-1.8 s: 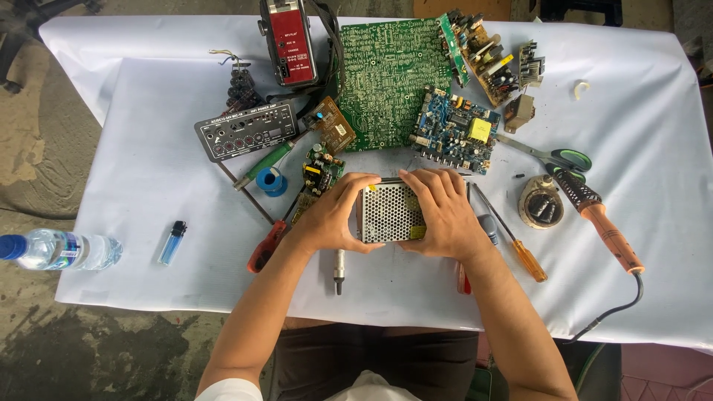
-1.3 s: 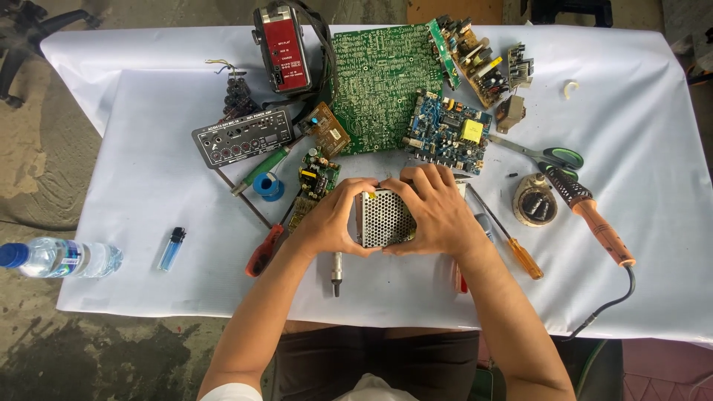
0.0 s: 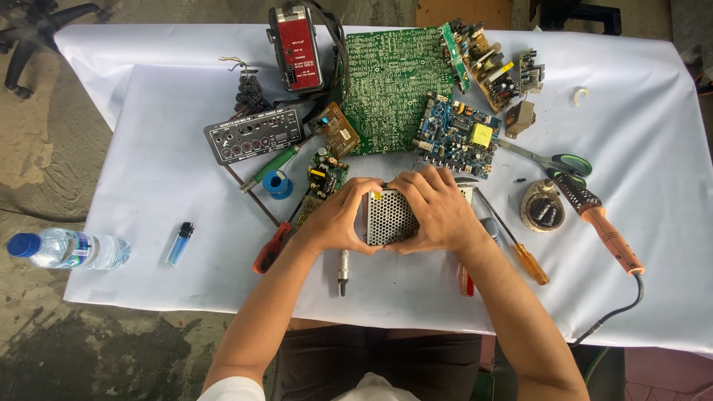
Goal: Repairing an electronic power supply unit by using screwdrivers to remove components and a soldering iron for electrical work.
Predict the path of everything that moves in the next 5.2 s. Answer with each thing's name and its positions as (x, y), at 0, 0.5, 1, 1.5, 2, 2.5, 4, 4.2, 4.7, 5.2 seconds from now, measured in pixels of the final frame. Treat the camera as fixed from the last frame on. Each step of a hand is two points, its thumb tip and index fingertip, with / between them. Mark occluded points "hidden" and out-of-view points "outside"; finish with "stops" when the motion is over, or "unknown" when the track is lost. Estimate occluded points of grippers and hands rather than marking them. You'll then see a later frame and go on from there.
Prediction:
perforated metal power supply cover: (407, 217) (408, 217) (422, 222) (420, 222) (414, 214) (410, 206) (405, 205) (404, 205) (405, 207) (404, 198)
power supply base with circuit board: hidden hidden (425, 206) (426, 205) (419, 200) hidden (410, 189) (411, 189) (410, 195) (407, 215)
left hand: (381, 252)/(381, 192) (379, 250)/(380, 192) (381, 249)/(387, 206) (377, 246)/(392, 199) (373, 249)/(382, 189) (377, 247)/(375, 180) (366, 225)/(365, 173) (365, 225)/(364, 173) (369, 235)/(366, 172) (371, 218)/(365, 170)
right hand: (383, 249)/(392, 185) (383, 245)/(390, 186) (448, 241)/(474, 146) (510, 221)/(474, 180) (471, 216)/(470, 183) (440, 239)/(448, 171) (434, 235)/(465, 179) (433, 236)/(464, 184) (434, 245)/(469, 183) (445, 210)/(454, 174)

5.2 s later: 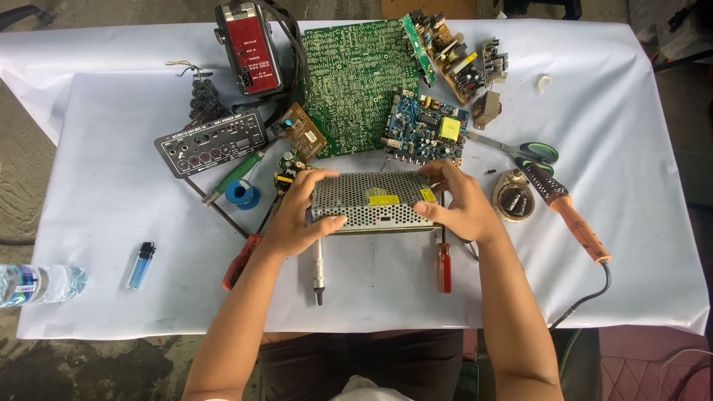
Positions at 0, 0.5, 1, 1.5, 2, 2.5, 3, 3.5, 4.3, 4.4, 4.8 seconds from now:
perforated metal power supply cover: (374, 199) (378, 197) (375, 197) (377, 200) (378, 202) (381, 199) (391, 181) (385, 190) stops
left hand: (342, 223)/(333, 173) (347, 211)/(339, 181) (340, 206)/(337, 176) (333, 207)/(336, 181) (342, 207)/(337, 174) (349, 202)/(333, 170) (361, 224)/(326, 158) (357, 214)/(326, 161) stops
right hand: (416, 209)/(424, 171) (440, 173)/(418, 163) (441, 178)/(427, 166) (436, 176)/(427, 168) (435, 185)/(426, 175) (428, 201)/(420, 176) (430, 189)/(426, 180) (425, 191)/(422, 177) (421, 189)/(422, 178) (419, 190)/(421, 178) (424, 194)/(420, 181)

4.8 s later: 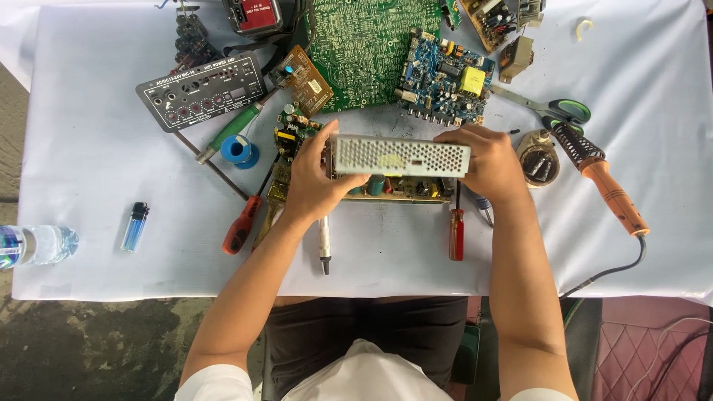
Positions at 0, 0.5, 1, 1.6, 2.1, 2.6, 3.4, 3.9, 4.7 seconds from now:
left hand: (366, 176)/(331, 120) (367, 176)/(333, 119) (366, 177)/(330, 116) (365, 179)/(327, 115) (364, 178)/(325, 114) (366, 176)/(320, 103) (364, 176)/(328, 113) (356, 165)/(334, 116) (337, 157)/(339, 140)

